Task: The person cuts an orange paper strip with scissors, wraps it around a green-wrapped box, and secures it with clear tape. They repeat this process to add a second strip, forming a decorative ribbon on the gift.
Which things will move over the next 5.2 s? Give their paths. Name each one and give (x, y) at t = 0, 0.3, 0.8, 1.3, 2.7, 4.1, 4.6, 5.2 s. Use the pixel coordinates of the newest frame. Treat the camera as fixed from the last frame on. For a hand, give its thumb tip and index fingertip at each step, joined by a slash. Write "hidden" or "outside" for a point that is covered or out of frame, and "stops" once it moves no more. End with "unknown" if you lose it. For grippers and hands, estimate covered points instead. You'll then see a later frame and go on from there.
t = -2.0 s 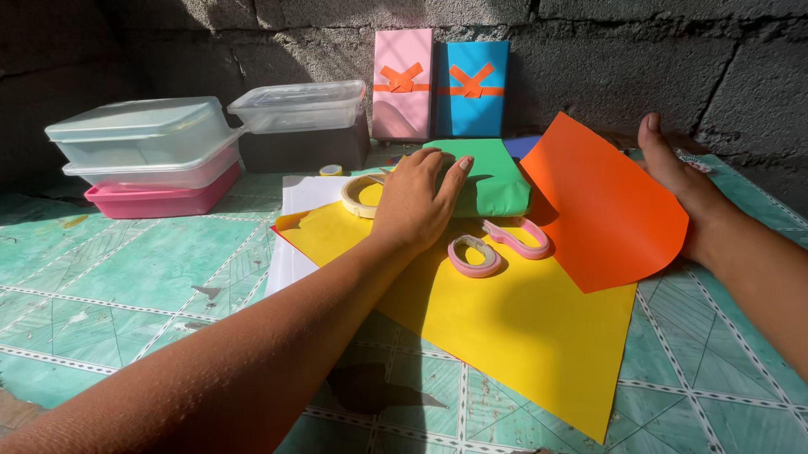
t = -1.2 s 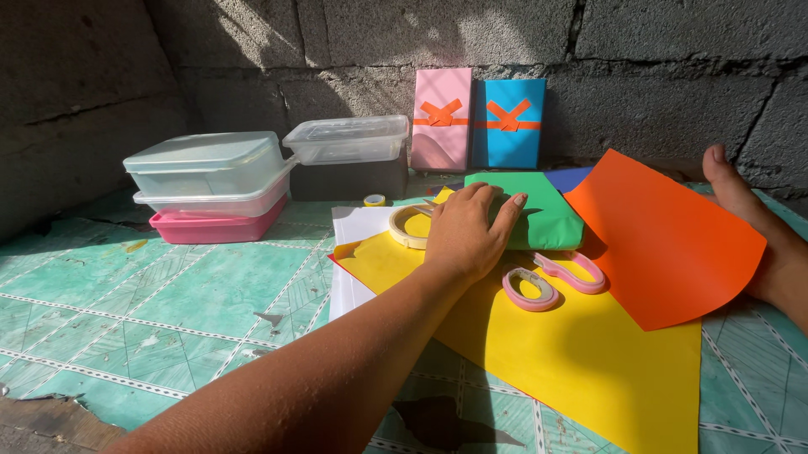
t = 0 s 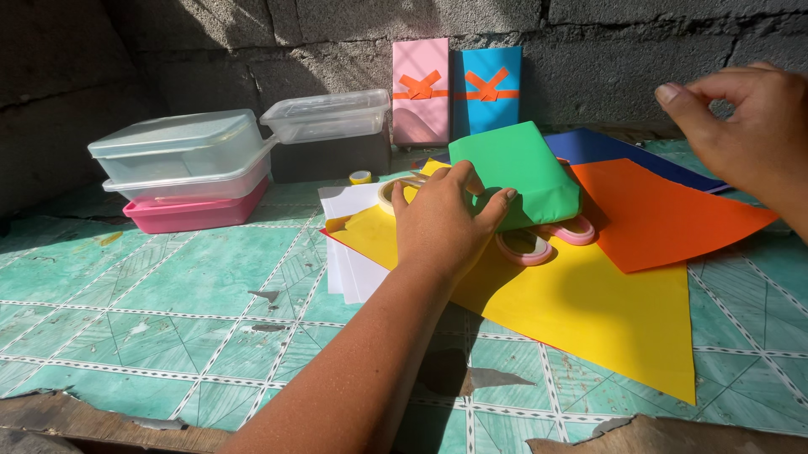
orange paper sheet: (656, 214) (654, 246) (638, 210) (653, 241) (648, 126) (420, 211) (409, 171) (428, 131)
green-wrapped box: (515, 173) (515, 177) (516, 176) (516, 176) (573, 164) stops
pink-handled scissors: (537, 236) (537, 236) (537, 236) (537, 236) hidden (520, 217) (562, 210) (567, 181)
left hand: (510, 196)/(475, 197) (501, 197)/(479, 182) (499, 196)/(479, 179) (502, 196)/(479, 180) (520, 139)/(504, 144) (377, 207)/(344, 191) (359, 186)/(360, 184) (383, 140)/(379, 131)
right hand: (670, 105)/(684, 107) (564, 193)/(555, 153) (564, 244)/(576, 206) (602, 234)/(585, 196) (696, 117)/(678, 118) (528, 246)/(536, 209) (570, 217)/(588, 237) (562, 212)/(574, 227)

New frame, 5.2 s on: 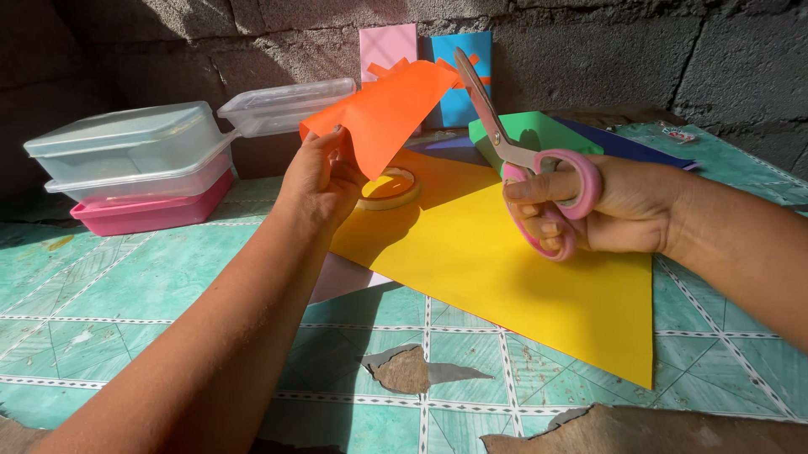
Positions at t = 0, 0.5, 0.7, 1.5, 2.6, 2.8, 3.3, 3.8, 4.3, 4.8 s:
orange paper sheet: (385, 113) (336, 85) (356, 89) (404, 95) (419, 111) (405, 122) (443, 98) (400, 90) (413, 90) (409, 86)
pink-handled scissors: (518, 158) (514, 152) (492, 179) (487, 182) (498, 191) (494, 188) (491, 179) stops
left hand: (339, 124)/(335, 115) (303, 129)/(314, 125) (316, 128)/(325, 124) (358, 119)/(359, 112) (364, 126)/(356, 122) (367, 120)/(338, 89) (392, 122)/(362, 84) (359, 116)/(341, 85) (364, 112)/(349, 81) (358, 111)/(343, 79)
right hand: (513, 190)/(529, 207) (540, 137)/(533, 210) (509, 177)/(521, 232) (501, 188)/(526, 226) (503, 214)/(531, 231) (500, 213)/(531, 230) (504, 198)/(536, 229) (509, 190)/(535, 239) (508, 195)/(553, 233) (513, 181)/(538, 236)

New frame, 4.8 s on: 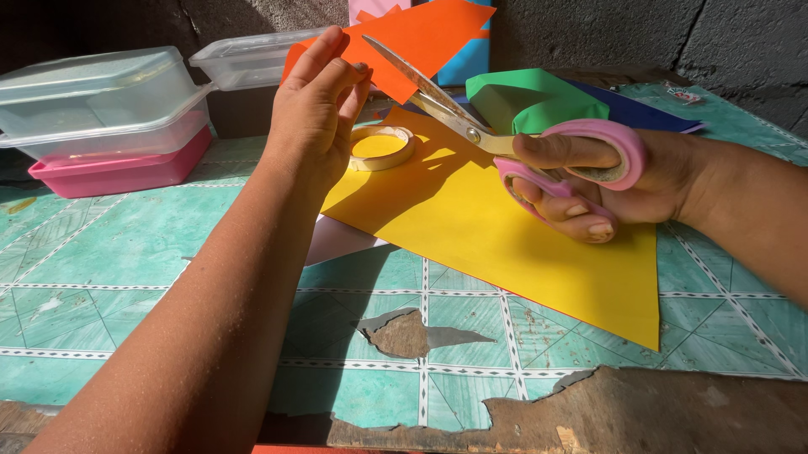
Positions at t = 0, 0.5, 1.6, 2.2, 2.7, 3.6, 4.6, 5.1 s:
orange paper sheet: (410, 40) (415, 48) (459, 46) (442, 49) (462, 63) (431, 62) (451, 56) (460, 44)
pink-handled scissors: (496, 144) (498, 137) (498, 134) (497, 147) (514, 139) (504, 147) (542, 148) (545, 138)
left hand: (354, 68)/(337, 32) (361, 76)/(342, 38) (395, 89)/(370, 25) (373, 67)/(340, 21) (412, 79)/(380, 19) (372, 59)/(344, 15) (412, 66)/(393, 10) (428, 73)/(394, 26)
right hand: (529, 139)/(552, 202) (540, 117)/(539, 202) (516, 149)/(557, 190) (504, 167)/(541, 202) (508, 156)/(538, 189) (502, 169)/(539, 194) (518, 158)/(553, 186) (516, 147)/(554, 182)

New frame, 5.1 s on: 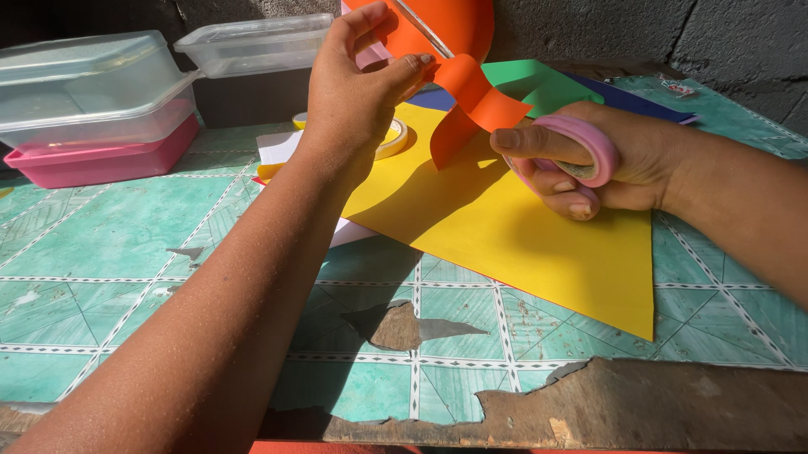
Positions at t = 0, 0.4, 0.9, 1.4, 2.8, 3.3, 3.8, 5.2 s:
orange paper sheet: (452, 32) (475, 30) (491, 37) (507, 104) (506, 120) stops
pink-handled scissors: (537, 129) (525, 119) (499, 102) (530, 76) (553, 65) (572, 61) (493, 124) (490, 122)
orange paper strip: hidden hidden hidden (442, 93) (508, 121) (461, 80) (384, 41) (379, 31)
left hand: (419, 61)/(384, 13) (442, 73)/(403, 13) (455, 78)/(426, 17) (403, 70)/(372, 51) (474, 91)/(436, 90) (449, 89)/(455, 99) (367, 48)/(378, 53) (378, 44)/(384, 47)
right hand: (508, 138)/(545, 174) (511, 124)/(542, 169) (512, 118)/(531, 160) (532, 103)/(516, 137) (523, 119)/(527, 105) (536, 79)/(541, 93) (516, 126)/(526, 191) (505, 135)/(553, 181)

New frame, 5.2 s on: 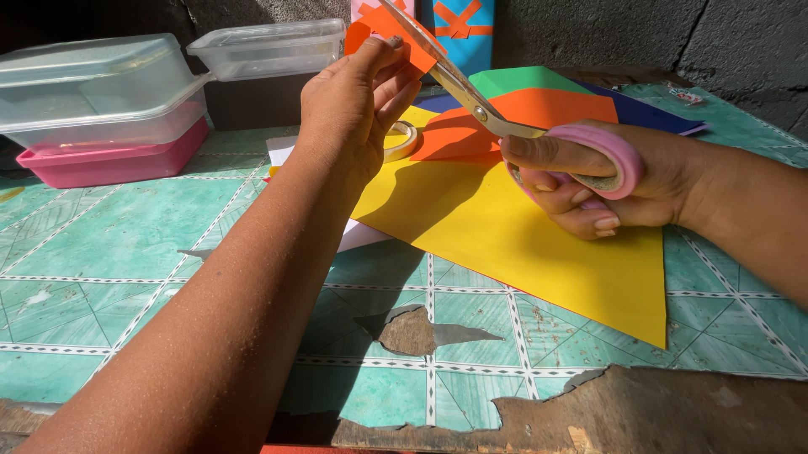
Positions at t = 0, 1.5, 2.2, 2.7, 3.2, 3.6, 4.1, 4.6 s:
pink-handled scissors: (502, 126) (499, 129) (497, 134) (497, 133) (498, 133) (498, 135) (500, 144) (518, 141)
orange paper strip: (391, 34) (411, 47) (398, 35) (412, 54) (428, 68) (428, 67) (414, 71) (435, 71)
left hand: (391, 47)/(396, 50) (389, 38)/(393, 41) (386, 34)/(394, 40) (378, 29)/(383, 36) (398, 37)/(399, 43) (399, 38)/(402, 40) (362, 25)/(375, 39) (396, 46)/(405, 53)
right hand: (518, 139)/(565, 186) (516, 153)/(565, 188) (508, 165)/(574, 194) (508, 168)/(571, 192) (506, 156)/(564, 190) (504, 163)/(568, 197) (493, 175)/(564, 198) (506, 154)/(557, 191)

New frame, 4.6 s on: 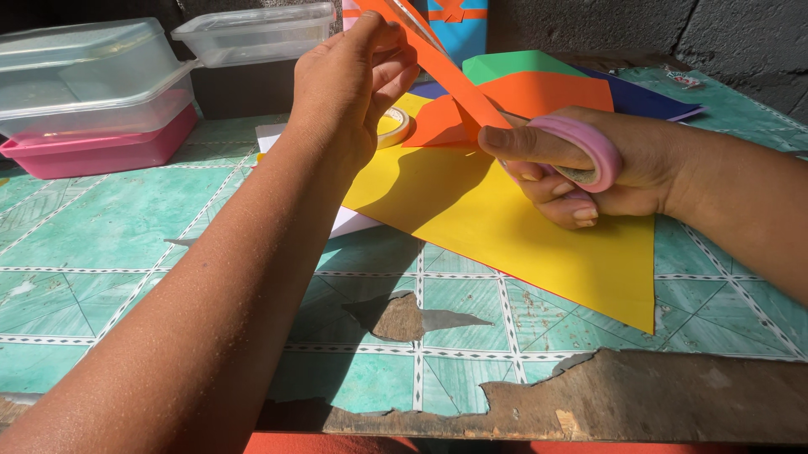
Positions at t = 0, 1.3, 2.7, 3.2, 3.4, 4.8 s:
pink-handled scissors: (511, 122) (487, 123) (500, 114) (494, 105) (494, 108) (648, 129)
orange paper strip: (427, 53) (425, 79) (452, 77) (466, 105) (464, 106) (401, 181)
left hand: (385, 27)/(396, 34) (355, 9)/(369, 26) (397, 23)/(411, 34) (414, 34)/(427, 43) (415, 36)/(422, 41) (404, 95)/(403, 110)
right hand: (499, 136)/(552, 173) (500, 138)/(556, 176) (490, 131)/(530, 173) (498, 127)/(550, 165) (500, 130)/(542, 171) (633, 116)/(633, 109)

